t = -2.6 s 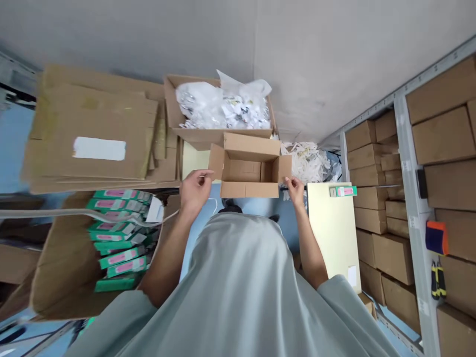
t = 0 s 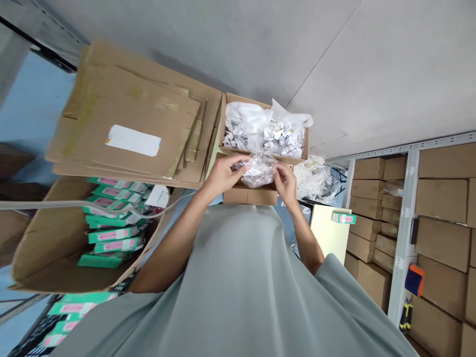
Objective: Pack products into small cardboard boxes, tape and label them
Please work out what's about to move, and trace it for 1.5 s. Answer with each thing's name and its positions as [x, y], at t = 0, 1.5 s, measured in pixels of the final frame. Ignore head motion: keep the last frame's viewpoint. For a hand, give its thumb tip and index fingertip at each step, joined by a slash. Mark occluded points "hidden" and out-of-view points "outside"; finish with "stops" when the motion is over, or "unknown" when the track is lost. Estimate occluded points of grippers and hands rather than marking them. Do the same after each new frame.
left hand: [249, 166]/[251, 160] [224, 176]/[222, 159]
right hand: [272, 169]/[268, 166] [286, 180]/[287, 176]

